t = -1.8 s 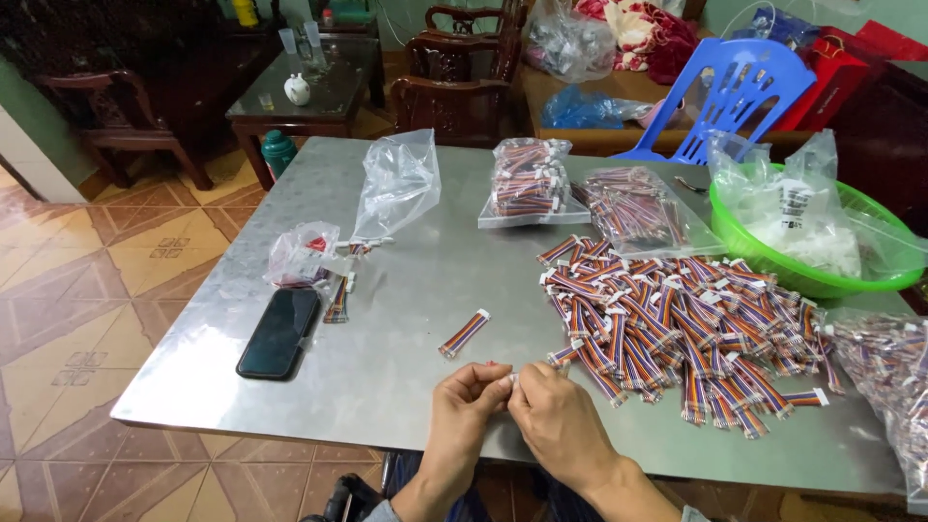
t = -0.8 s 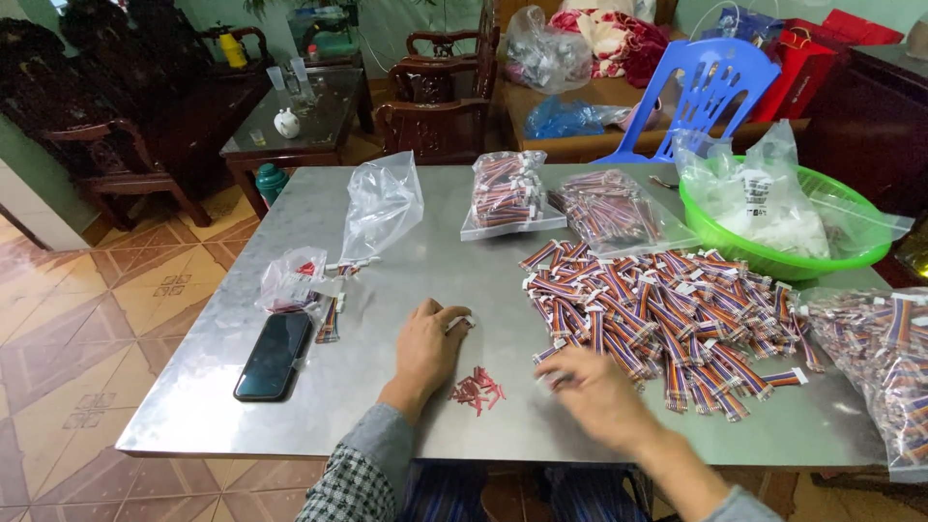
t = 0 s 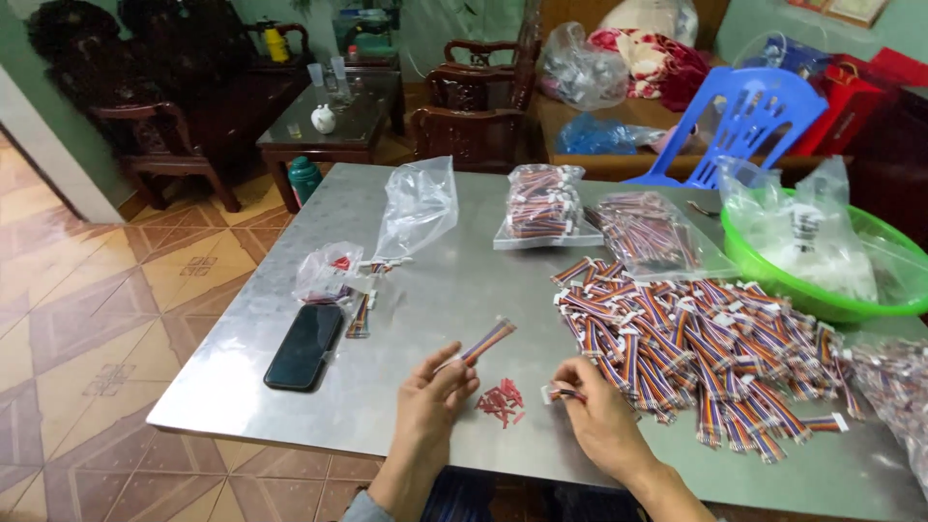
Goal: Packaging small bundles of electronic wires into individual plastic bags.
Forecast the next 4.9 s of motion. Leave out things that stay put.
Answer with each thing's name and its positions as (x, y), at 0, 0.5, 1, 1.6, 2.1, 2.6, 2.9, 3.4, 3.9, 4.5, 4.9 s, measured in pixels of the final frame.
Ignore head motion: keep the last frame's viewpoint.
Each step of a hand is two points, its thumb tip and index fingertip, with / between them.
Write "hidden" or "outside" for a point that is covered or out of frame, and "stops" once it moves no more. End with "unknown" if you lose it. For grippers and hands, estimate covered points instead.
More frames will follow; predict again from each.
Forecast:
clear zip plastic bag: (418, 207) (418, 207) (418, 207) (418, 207) (418, 207) (418, 207) (418, 207) (418, 207) (418, 207) (442, 218) (501, 344)
ribbon wire with white connectors: (481, 344) (515, 372) (513, 384) (524, 392) (523, 391) hidden hidden hidden hidden hidden hidden
ribbon wire with white connectors: (560, 391) (554, 413) (534, 419) hidden hidden hidden hidden hidden hidden hidden hidden
small heap of red wire scraps: (502, 402) (502, 402) hidden hidden hidden (493, 402) (451, 362) (360, 339) stops
left hand: (462, 365)/(457, 347) (496, 376)/(499, 362) (514, 388)/(521, 383) (521, 393)/(522, 383) (520, 392)/(521, 387) (551, 461)/(575, 418) (532, 448)/(499, 356) (456, 373)/(428, 317) (382, 335)/(386, 319) (419, 340)/(412, 316) (440, 356)/(438, 334)
right hand: (559, 389)/(554, 384) (536, 395)/(529, 366) (525, 401)/(508, 375) (532, 401)/(543, 414) (527, 404)/(537, 411) (643, 336)/(664, 319) (703, 357)/(714, 346) (659, 385)/(632, 375) (418, 302)/(409, 300) (459, 209)/(462, 199) (584, 369)/(584, 341)

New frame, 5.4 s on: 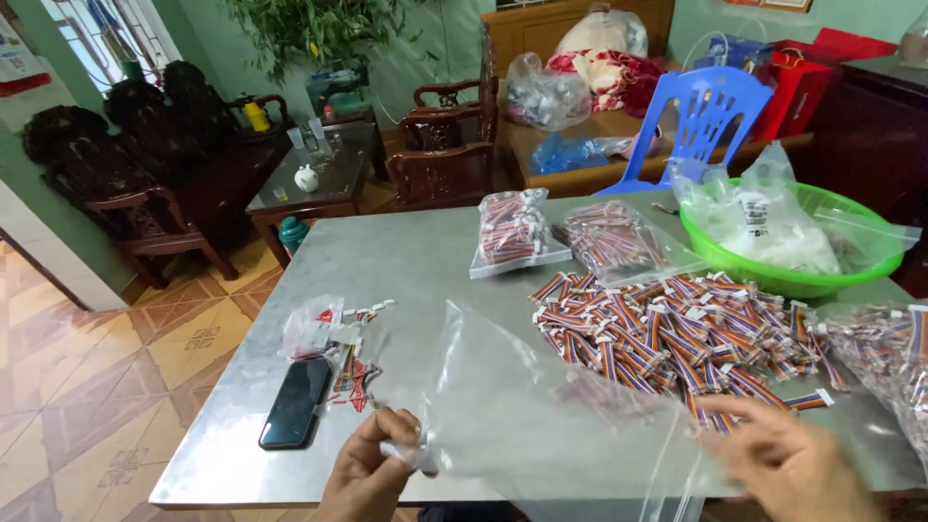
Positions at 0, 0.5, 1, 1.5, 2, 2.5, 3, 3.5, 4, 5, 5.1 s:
clear zip plastic bag: (551, 421) (571, 467) (551, 438) (479, 433) (435, 346) stops
bundle of multicolored ribbon wires: hidden hidden hidden hidden hidden hidden (639, 310) (559, 378) (538, 374) (521, 372) (530, 379)
left hand: (417, 451)/(408, 447) (444, 445)/(429, 466) (467, 440)/(460, 417) (404, 389)/(398, 379) (418, 335)/(370, 318) (564, 411)/(550, 379) (559, 374)/(562, 383) (577, 353)/(590, 353) (566, 385)/(556, 370) (545, 365)/(540, 380) (570, 389)/(553, 362)
right hand: (701, 444)/(692, 410) (648, 399)/(623, 424) (619, 469)/(616, 477) outside/(624, 504) (639, 397)/(671, 363) (609, 362)/(627, 321) (648, 326)/(642, 313) (592, 414)/(559, 367) (543, 346)/(538, 311) (575, 312)/(578, 304) (553, 337)/(555, 333)

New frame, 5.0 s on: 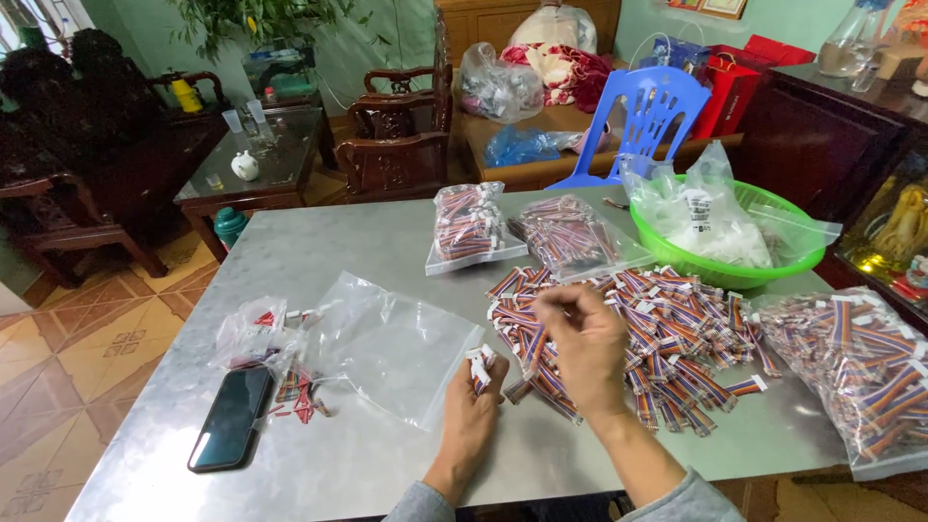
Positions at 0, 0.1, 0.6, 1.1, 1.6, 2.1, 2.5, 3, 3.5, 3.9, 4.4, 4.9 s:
bundle of multicolored ribbon wires: (480, 368) (488, 375) (478, 367) (476, 366) (476, 365) (488, 360) (464, 361) (485, 369) (475, 364) (482, 362) (471, 362) (456, 360)
left hand: (504, 361)/(498, 376) (528, 383)/(511, 357) (498, 363)/(497, 382) (496, 363)/(499, 381) (501, 363)/(492, 381) (529, 373)/(508, 361) (494, 357)/(490, 369) (519, 373)/(505, 378) (501, 352)/(499, 356) (508, 365)/(499, 378) (507, 360)/(503, 355) (486, 352)/(483, 358)
right hand: (534, 307)/(537, 300) (511, 333)/(513, 328) (551, 393)/(590, 335) (589, 351)/(595, 343) (615, 303)/(637, 326) (523, 392)/(502, 365) (514, 367)/(518, 385) (507, 339)/(528, 366) (528, 331)/(581, 290) (552, 345)/(576, 324) (573, 285)/(575, 293) (486, 376)/(476, 367)

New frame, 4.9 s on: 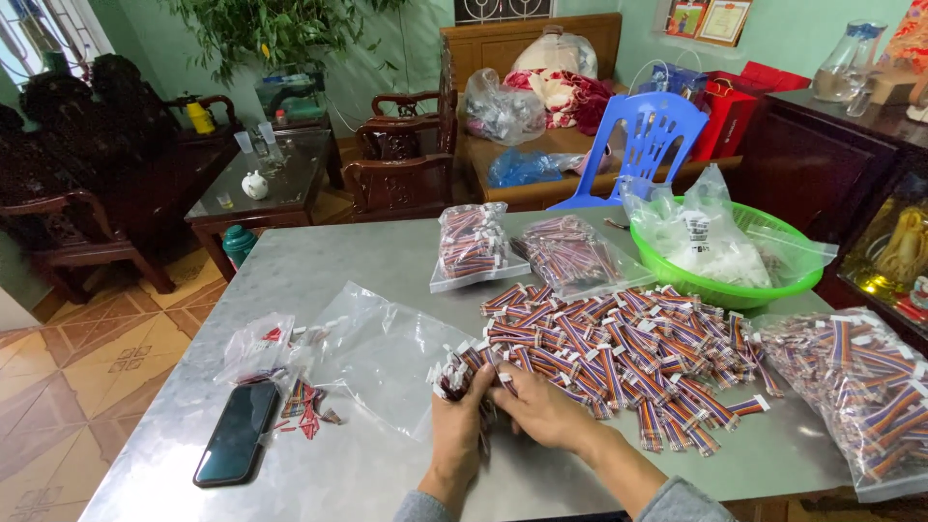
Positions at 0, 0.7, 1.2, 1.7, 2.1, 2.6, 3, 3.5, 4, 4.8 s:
left hand: (491, 366)/(488, 373) (509, 381)/(490, 372) (506, 384)/(494, 367) (484, 362)/(480, 349) (488, 361)/(473, 341) (488, 364)/(486, 347) (502, 376)/(489, 359) (488, 368)/(478, 361) (475, 375)/(475, 364) (475, 372)/(471, 364)
right hand: (491, 391)/(481, 382) (495, 347)/(517, 308) (523, 315)/(522, 317) (514, 331)/(511, 337) (495, 374)/(483, 377) (511, 337)/(486, 315) (511, 337)/(483, 318) (508, 383)/(498, 369) (524, 395)/(502, 391) (564, 387)/(551, 373)

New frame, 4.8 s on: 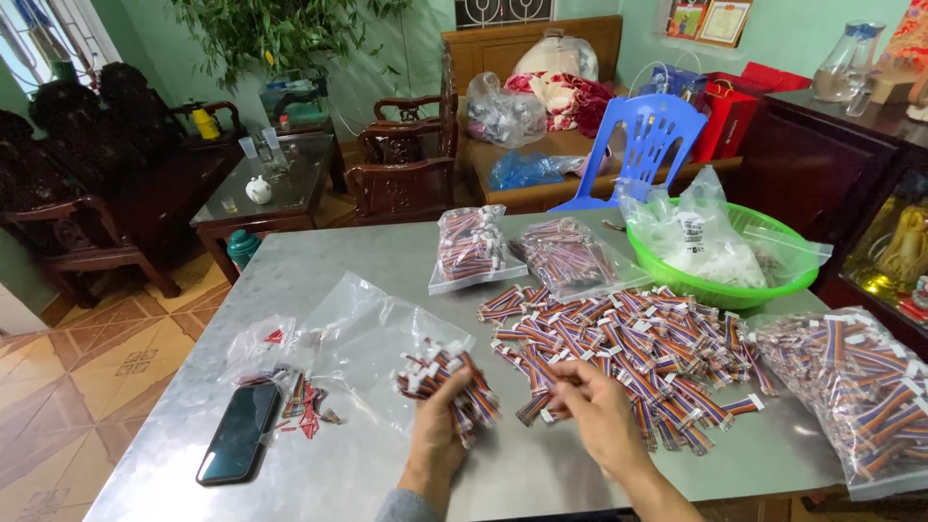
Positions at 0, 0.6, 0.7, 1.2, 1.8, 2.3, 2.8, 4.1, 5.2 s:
bundle of multicolored ribbon wires: (447, 386) (473, 394) (476, 396) (482, 403) (461, 397) (463, 403) (497, 409) (590, 463) (595, 432)
left hand: (472, 372)/(468, 365) (497, 402)/(497, 379) (519, 402)/(496, 371) (507, 405)/(501, 381) (486, 388)/(471, 381) (495, 395)/(481, 388) (541, 424)/(512, 390) (458, 399)/(433, 380) (471, 463)/(479, 491)
right hand: (559, 387)/(546, 373) (509, 401)/(512, 401) (511, 406)/(509, 405) (513, 373)/(506, 299) (511, 405)/(517, 393) (542, 379)/(546, 379) (535, 405)/(534, 400) (572, 412)/(560, 411) (588, 384)/(584, 379)

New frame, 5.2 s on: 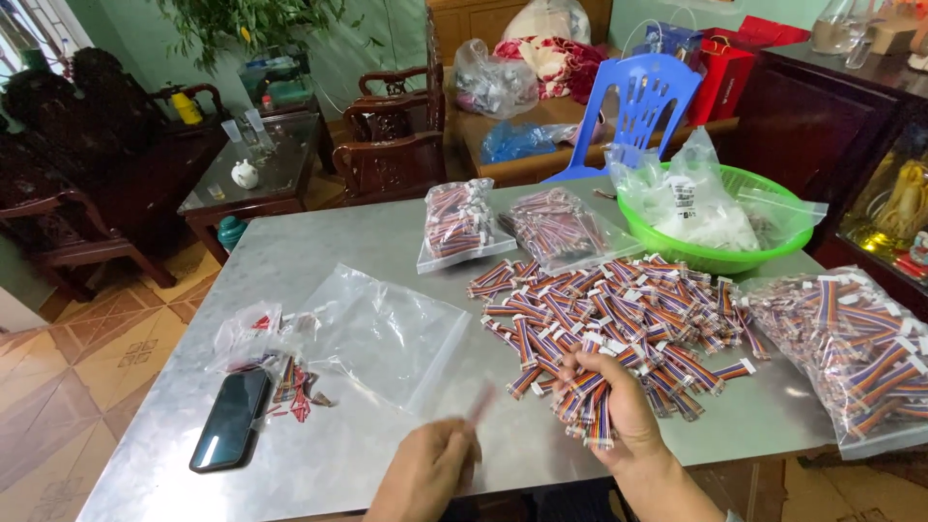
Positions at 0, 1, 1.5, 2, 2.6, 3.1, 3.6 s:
clear zip plastic bag: (384, 336) (404, 340) (401, 396) (494, 429) (511, 453) (498, 459) (430, 400)
bundle of multicolored ribbon wires: (587, 402) (542, 419) (497, 426) (475, 437) (456, 443) (444, 438) (379, 350)
left hand: (463, 437)/(472, 465) (434, 387)/(436, 397) (518, 464)/(509, 431) unknown
right hand: (579, 355)/(576, 350) (510, 407)/(497, 367) (469, 423)/(465, 433) (447, 404)/(444, 422) (435, 420)/(437, 428) (434, 428)/(435, 422) (499, 475)/(478, 468)

